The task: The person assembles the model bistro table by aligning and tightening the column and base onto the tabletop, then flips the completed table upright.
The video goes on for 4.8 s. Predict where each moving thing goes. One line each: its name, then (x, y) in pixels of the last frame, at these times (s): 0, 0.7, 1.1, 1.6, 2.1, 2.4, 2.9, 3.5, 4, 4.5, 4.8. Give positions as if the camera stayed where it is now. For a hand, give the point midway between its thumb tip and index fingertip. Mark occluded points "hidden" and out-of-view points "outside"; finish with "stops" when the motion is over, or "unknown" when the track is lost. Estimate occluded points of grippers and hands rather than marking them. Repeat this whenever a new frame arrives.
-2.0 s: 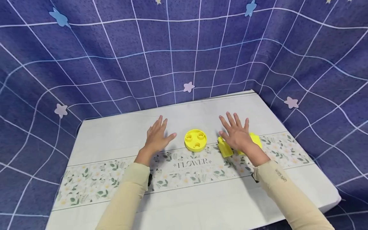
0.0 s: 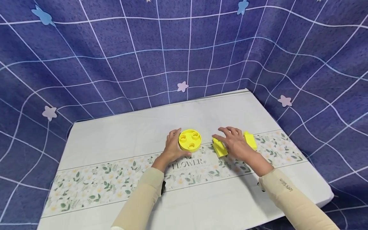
yellow square plastic leg: (219, 148) (219, 148) (219, 148) (218, 148) (217, 150) (214, 149) (211, 143) (206, 139) (202, 135) (198, 134) (195, 134)
right hand: (216, 140) (217, 144) (214, 150) (214, 152) (210, 151) (210, 148) (207, 144) (200, 140) (197, 135) (193, 134) (191, 134)

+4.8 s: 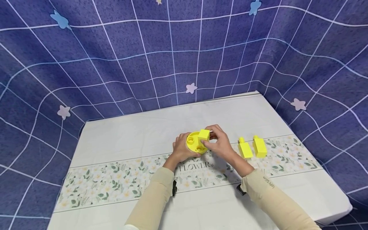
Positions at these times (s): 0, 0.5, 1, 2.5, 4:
yellow square plastic leg: (204, 137) (202, 137) (202, 137) (200, 143) (200, 146)
right hand: (199, 136) (198, 135) (198, 135) (196, 143) (193, 145)

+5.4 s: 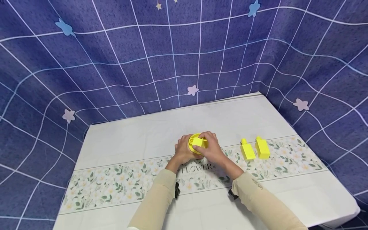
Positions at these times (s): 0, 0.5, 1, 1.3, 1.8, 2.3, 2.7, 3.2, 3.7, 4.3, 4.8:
right hand: (192, 143) (190, 139) (196, 139) (195, 138) (194, 140) (197, 140) (199, 144) (199, 144) (196, 147) (195, 147) (205, 142)

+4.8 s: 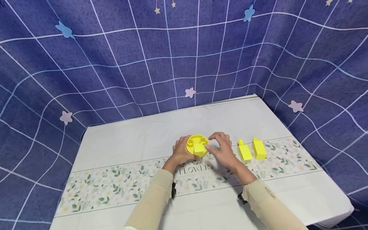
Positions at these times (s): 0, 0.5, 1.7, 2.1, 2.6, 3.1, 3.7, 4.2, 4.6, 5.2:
yellow square plastic leg: (200, 149) (195, 149) (191, 148) stops
yellow square plastic leg: (245, 151) (245, 151) (245, 151) (244, 150) (245, 150) (245, 150) (244, 150) (243, 150) (241, 149) (238, 146)
right hand: (203, 143) (217, 143) (237, 144) (241, 146) (242, 148) (241, 150) (241, 155) (242, 157) (240, 153) (236, 147)

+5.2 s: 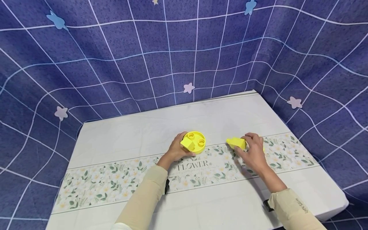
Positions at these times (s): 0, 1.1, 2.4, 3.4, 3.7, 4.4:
yellow square plastic leg: (237, 143) (224, 138) (206, 137) (201, 133) stops
right hand: (235, 144) (220, 137) (201, 137) (195, 129) (197, 131) (198, 130)

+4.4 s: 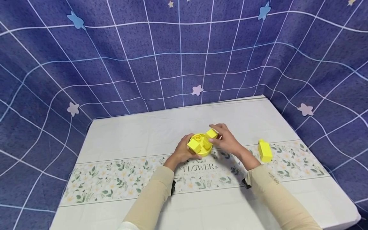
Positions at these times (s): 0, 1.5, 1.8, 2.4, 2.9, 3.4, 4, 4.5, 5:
right hand: (206, 132) (203, 141) (204, 141) (200, 142) (202, 139) (201, 137) (203, 134) (205, 133) (206, 135)

